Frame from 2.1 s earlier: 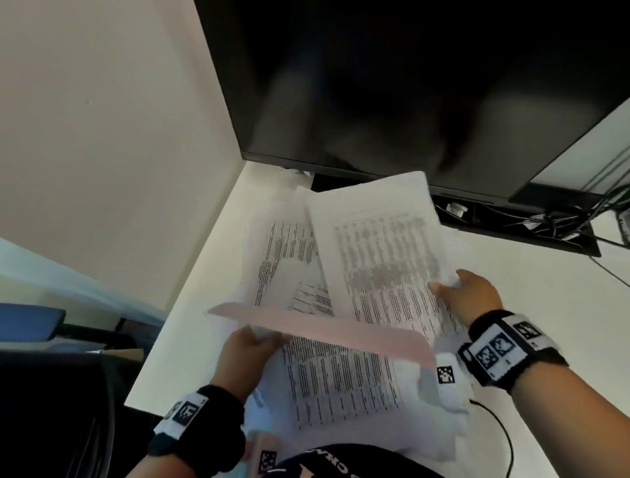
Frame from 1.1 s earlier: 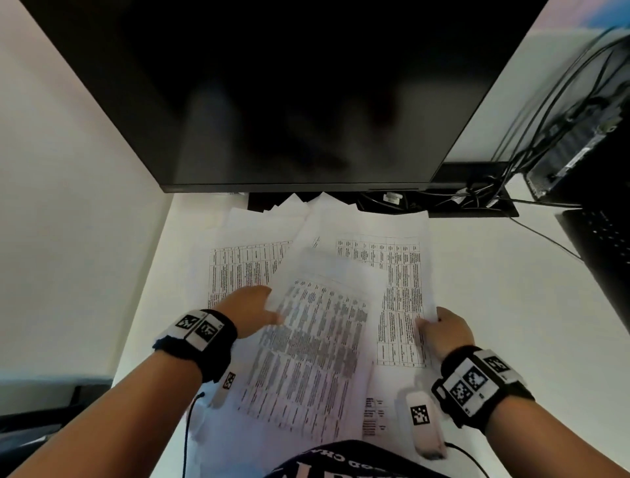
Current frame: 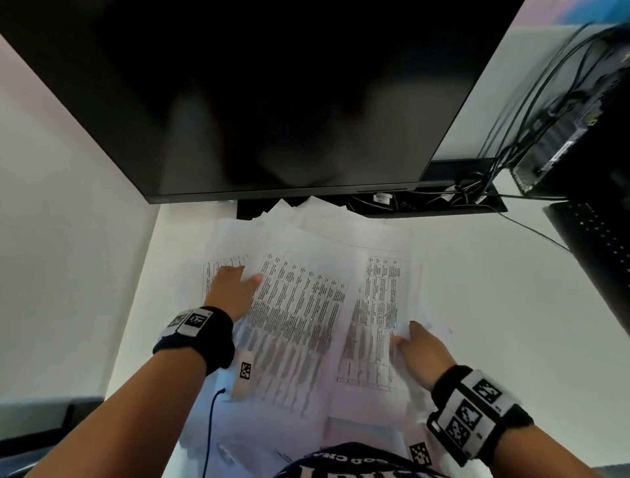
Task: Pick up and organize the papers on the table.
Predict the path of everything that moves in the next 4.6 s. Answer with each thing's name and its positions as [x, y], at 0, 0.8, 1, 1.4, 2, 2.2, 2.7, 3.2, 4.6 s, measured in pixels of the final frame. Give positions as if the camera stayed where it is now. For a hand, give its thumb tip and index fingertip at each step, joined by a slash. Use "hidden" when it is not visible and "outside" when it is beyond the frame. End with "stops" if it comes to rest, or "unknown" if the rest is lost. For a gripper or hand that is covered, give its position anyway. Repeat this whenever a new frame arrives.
stack of printed papers: [325, 325] [336, 305] [333, 260] [345, 261] [345, 253] [345, 263] [371, 344] [376, 347] [391, 357]
left hand: [263, 272]/[251, 272] [287, 292]/[282, 268] [263, 260]/[255, 238] [265, 256]/[238, 219] [263, 283]/[271, 265] [262, 287]/[273, 282] [235, 346]/[189, 329] [201, 330]/[188, 324] [298, 316]/[292, 323]
right hand: [396, 334]/[400, 339] [389, 302]/[386, 302] [397, 274]/[391, 248] [410, 264]/[421, 238] [396, 271]/[400, 252] [401, 264]/[398, 242] [418, 329]/[418, 336] [422, 339]/[420, 340] [435, 336]/[435, 338]

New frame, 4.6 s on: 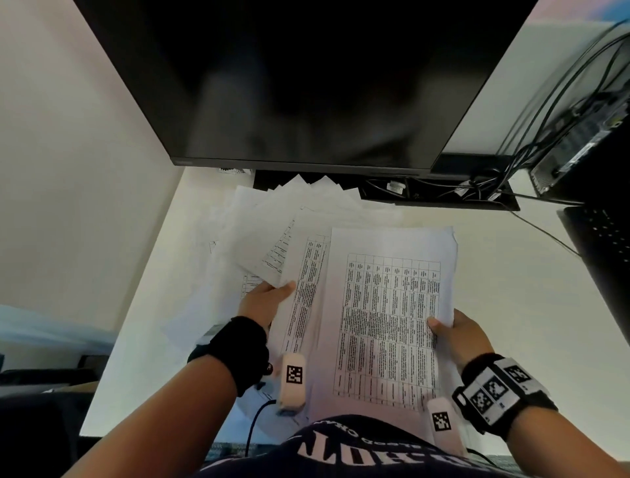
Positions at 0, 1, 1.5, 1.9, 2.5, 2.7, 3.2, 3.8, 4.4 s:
stack of printed papers: [384, 330] [372, 310] [340, 325] [335, 312] [346, 219] [347, 220] [329, 236] [330, 228] [340, 186]
left hand: [300, 281]/[293, 289] [240, 283]/[242, 299] [283, 278]/[275, 279] [299, 319]/[298, 299] [308, 234]/[300, 198] [299, 218]/[288, 190] [296, 254]/[287, 231] [263, 199]/[208, 140] [249, 123]/[211, 45]
right hand: [429, 316]/[429, 320] [420, 288]/[417, 291] [378, 290]/[382, 301] [374, 288]/[382, 274] [407, 237]/[416, 208] [427, 208]/[451, 168] [418, 173]/[441, 114] [397, 245]/[395, 235] [406, 219]/[408, 193]

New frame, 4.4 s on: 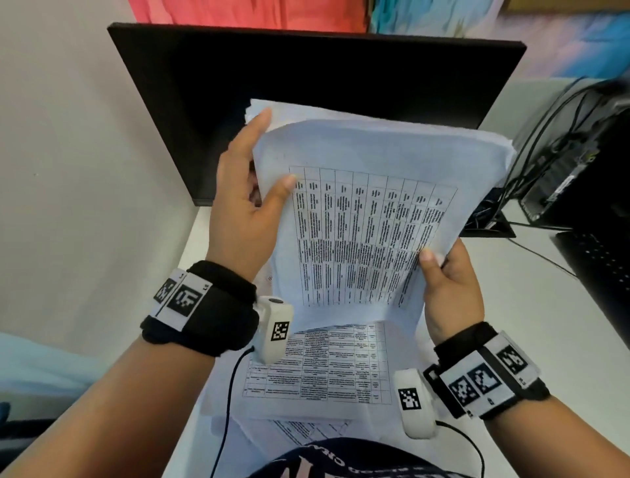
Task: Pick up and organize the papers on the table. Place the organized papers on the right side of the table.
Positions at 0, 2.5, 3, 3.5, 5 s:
stack of printed papers: [366, 222] hidden hidden [513, 300] [513, 300]
stack of printed papers: [323, 365] [323, 365] [323, 365] [323, 365] [296, 373]

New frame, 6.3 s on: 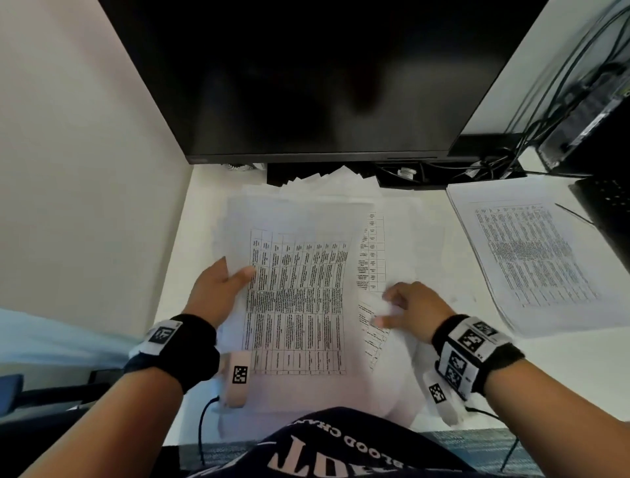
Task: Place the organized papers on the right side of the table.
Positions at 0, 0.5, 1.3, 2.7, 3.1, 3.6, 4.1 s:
stack of printed papers: [297, 306] [310, 300] [326, 313] [350, 317] [334, 329] [329, 329] [349, 317]
left hand: [254, 263]/[253, 251] [278, 268]/[283, 275] [284, 268]/[268, 258] [345, 253]/[343, 251] [324, 274]/[338, 274] [308, 275]/[314, 276] [340, 263]/[345, 264]
right hand: [371, 323]/[383, 301] [413, 260]/[408, 265] [416, 276]/[417, 276] [425, 242]/[419, 243] [418, 263]/[415, 274] [422, 250]/[424, 246] [416, 290]/[421, 303]

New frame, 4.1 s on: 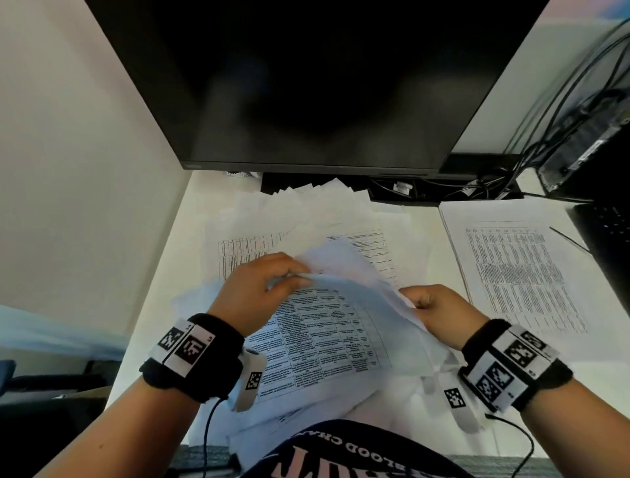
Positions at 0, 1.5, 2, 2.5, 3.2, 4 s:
stack of printed papers: [320, 330] [309, 267] [334, 215] [335, 237] [322, 223] [329, 208]
left hand: [308, 277]/[315, 278] [227, 215]/[228, 215] [234, 198]/[241, 196] [234, 212]/[237, 201] [233, 203]/[226, 187] [252, 198]/[249, 179]
right hand: [388, 308]/[391, 322] [413, 279]/[398, 273] [405, 236]/[400, 208] [395, 243]/[411, 213] [386, 217]/[443, 162] [421, 146]/[454, 111]

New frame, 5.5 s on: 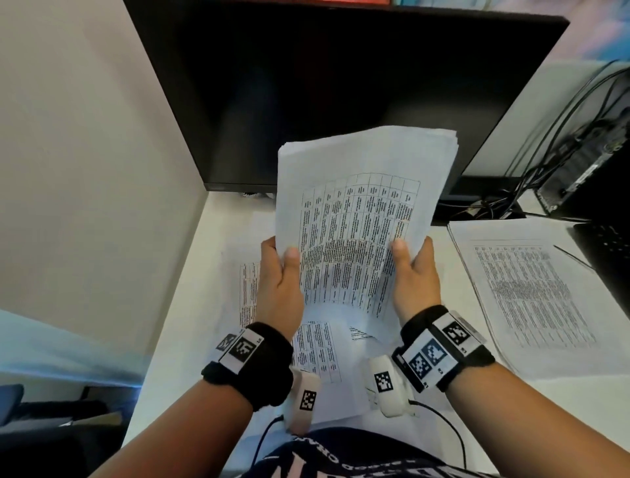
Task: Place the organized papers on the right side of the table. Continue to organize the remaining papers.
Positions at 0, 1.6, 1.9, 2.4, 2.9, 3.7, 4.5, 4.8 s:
stack of printed papers: [356, 235] hidden hidden hidden [533, 284] stops
printed paper sheets: [251, 291] [251, 291] [251, 291] [251, 291] [251, 291] [279, 310] [336, 338] [350, 330]

